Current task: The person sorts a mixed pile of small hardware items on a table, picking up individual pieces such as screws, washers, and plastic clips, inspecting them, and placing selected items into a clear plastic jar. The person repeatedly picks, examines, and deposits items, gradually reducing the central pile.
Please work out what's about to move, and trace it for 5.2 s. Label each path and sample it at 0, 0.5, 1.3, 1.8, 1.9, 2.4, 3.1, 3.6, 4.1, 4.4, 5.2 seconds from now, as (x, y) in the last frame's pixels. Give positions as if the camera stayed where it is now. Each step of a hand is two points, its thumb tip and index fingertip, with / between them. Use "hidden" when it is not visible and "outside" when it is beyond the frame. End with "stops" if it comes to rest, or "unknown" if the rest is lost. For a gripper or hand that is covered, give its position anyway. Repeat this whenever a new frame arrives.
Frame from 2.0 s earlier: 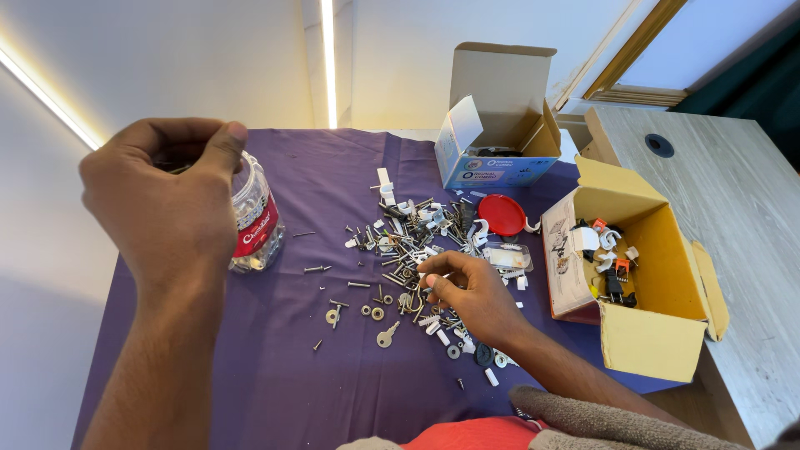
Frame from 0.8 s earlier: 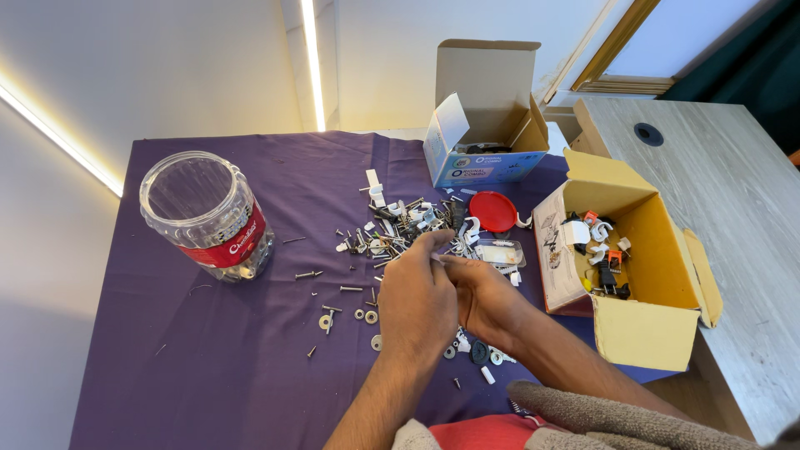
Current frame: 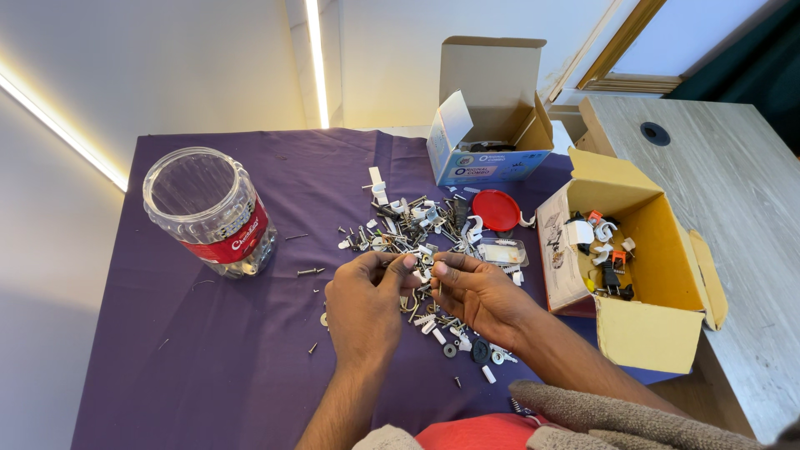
white plastic clip: hidden hidden hidden hidden hidden (433, 258) (447, 259) (449, 265) (443, 278) (440, 280) hidden
small metal screw: (422, 256) (416, 262) (424, 283) hidden hidden hidden hidden hidden hidden hidden hidden
left hand: (409, 253)/(410, 263) (374, 283)/(408, 281) (204, 168)/(200, 164) (298, 242)/(306, 220) (341, 286)/(335, 246) (361, 351)/(326, 282) (353, 357)/(321, 287) (344, 358)/(320, 291) (328, 373)/(326, 301) (329, 363)/(328, 303) (391, 331)/(368, 287)
right hand: (443, 267)/(436, 260) (422, 271)/(410, 250) (434, 276)/(422, 268) (417, 312)/(409, 254) (417, 311)/(407, 266) (424, 286)/(419, 268) (461, 246)/(446, 232) (452, 262)/(449, 250) (445, 268)/(447, 263) (473, 260)/(474, 253) (479, 268)/(476, 257)

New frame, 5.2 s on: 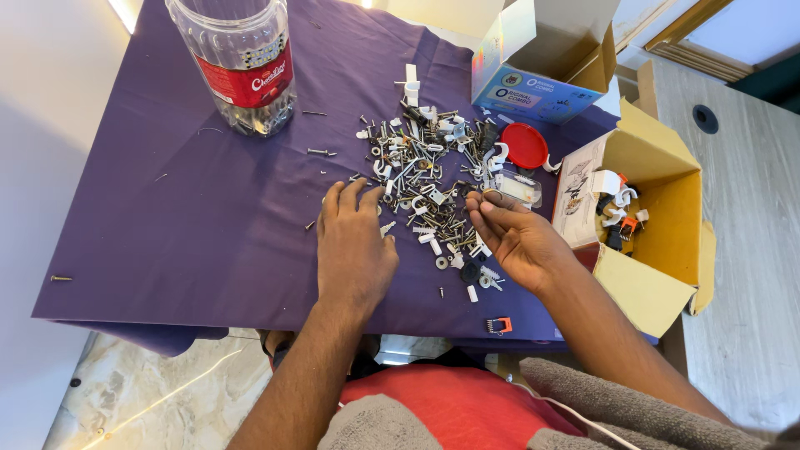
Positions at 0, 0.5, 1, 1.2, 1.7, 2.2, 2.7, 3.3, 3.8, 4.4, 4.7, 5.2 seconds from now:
metal screw hook: (474, 195) (494, 201) (499, 197) (507, 203) (473, 201) (354, 100) outside (312, 20) (320, 41) (304, 6) hidden hidden
long silver screw: hidden hidden hidden hidden (394, 189) (293, 223) (217, 225) (235, 164) (232, 159) (228, 153) (261, 164) (305, 195)
left hand: (388, 240)/(376, 190) (383, 185)/(380, 179) (396, 179)/(386, 170) (401, 164)/(394, 161) (385, 194)/(393, 189) (302, 241)/(302, 246) (229, 240)/(232, 247) (223, 183)/(235, 176) unknown
right hand: (490, 206)/(489, 196) (496, 204)/(491, 200) (508, 204)/(501, 194) (510, 207)/(497, 197) (476, 203)/(467, 192) (376, 86)/(371, 84) outside (320, 32)/outside (321, 46)/(328, 35) (307, 10)/(315, 14) (299, 18)/(312, 0) (311, 207)/(318, 200)

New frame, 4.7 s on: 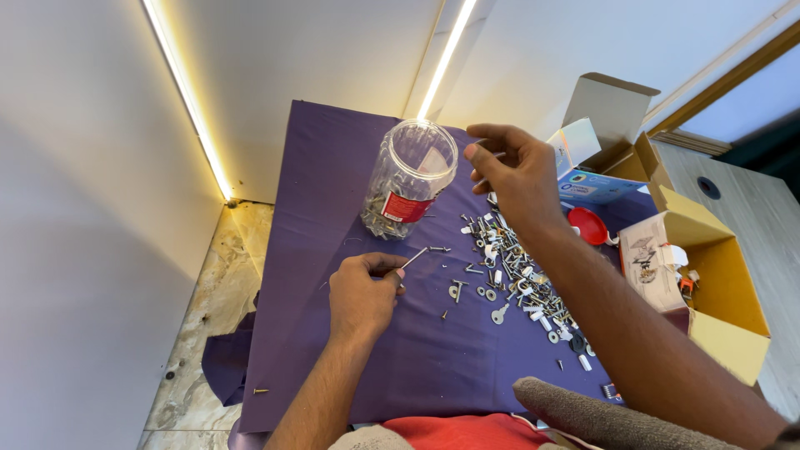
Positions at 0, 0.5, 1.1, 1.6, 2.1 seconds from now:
long silver screw: (414, 259) (448, 281) (504, 287) (536, 295) hidden
left hand: (398, 271)/(404, 264) (435, 280)/(430, 257) (505, 283)/(498, 265) (528, 283)/(524, 271) (569, 314)/(559, 305)
right hand: (470, 152)/(469, 136) (459, 291)/(453, 283) (514, 296)/(503, 293) (538, 307)/(531, 304) (537, 326)/(532, 320)

